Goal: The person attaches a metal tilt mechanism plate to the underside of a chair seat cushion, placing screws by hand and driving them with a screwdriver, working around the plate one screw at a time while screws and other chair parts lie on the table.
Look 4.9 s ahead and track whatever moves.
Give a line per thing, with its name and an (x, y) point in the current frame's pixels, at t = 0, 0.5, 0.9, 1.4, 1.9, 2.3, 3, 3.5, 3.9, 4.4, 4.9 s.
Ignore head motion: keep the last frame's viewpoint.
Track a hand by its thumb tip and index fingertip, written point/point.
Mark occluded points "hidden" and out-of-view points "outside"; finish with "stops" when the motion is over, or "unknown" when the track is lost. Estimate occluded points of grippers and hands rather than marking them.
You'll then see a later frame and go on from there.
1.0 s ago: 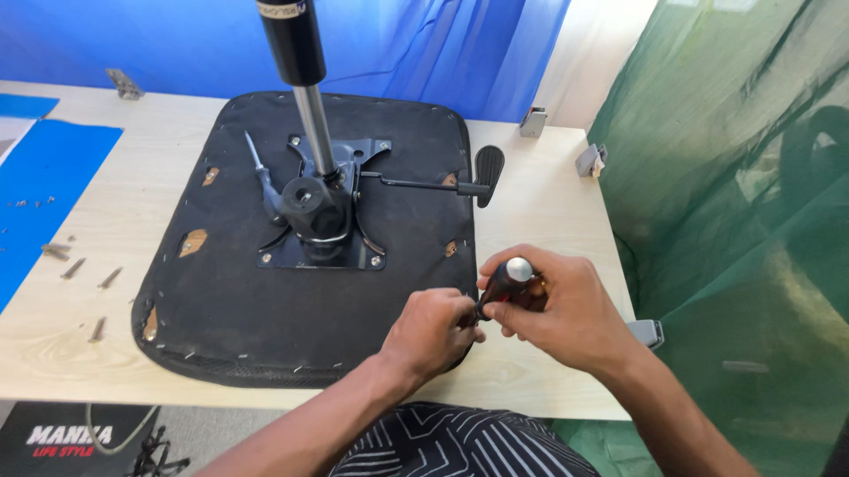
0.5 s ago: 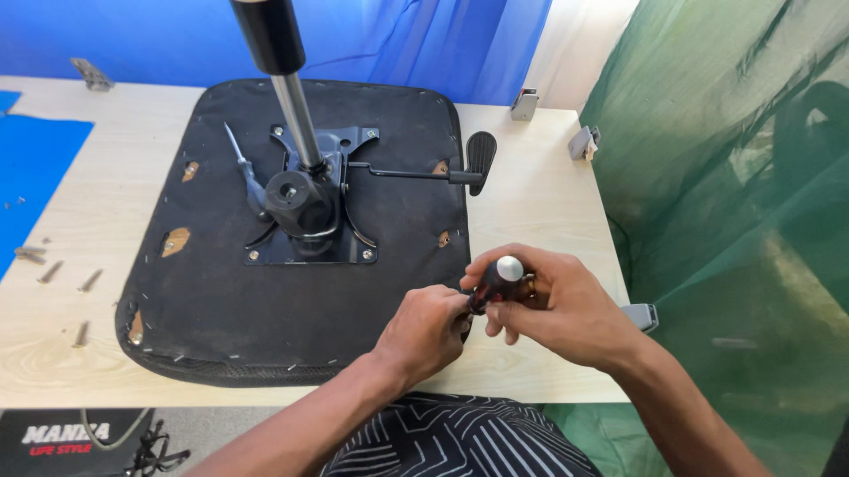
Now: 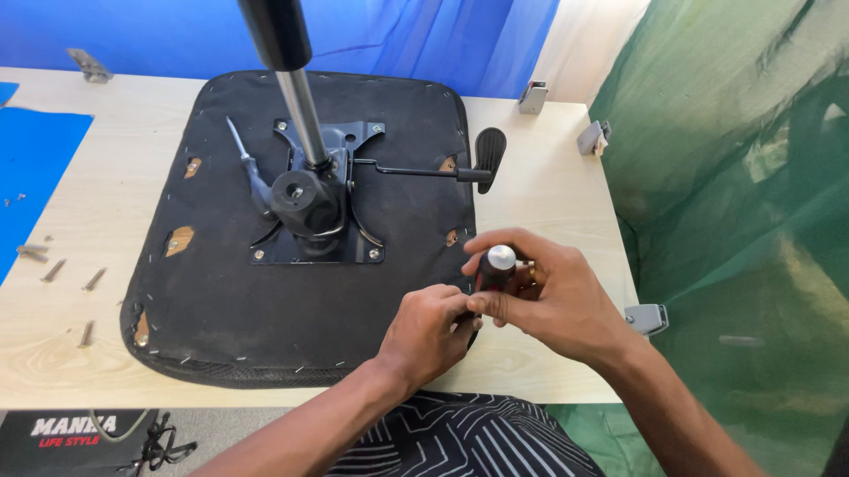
right hand: (474, 302)/(473, 260) (478, 310)/(472, 280) (485, 303)/(458, 268) (466, 300)/(481, 254) (472, 298)/(477, 256) (469, 313)/(473, 255) (477, 310)/(473, 270) stops

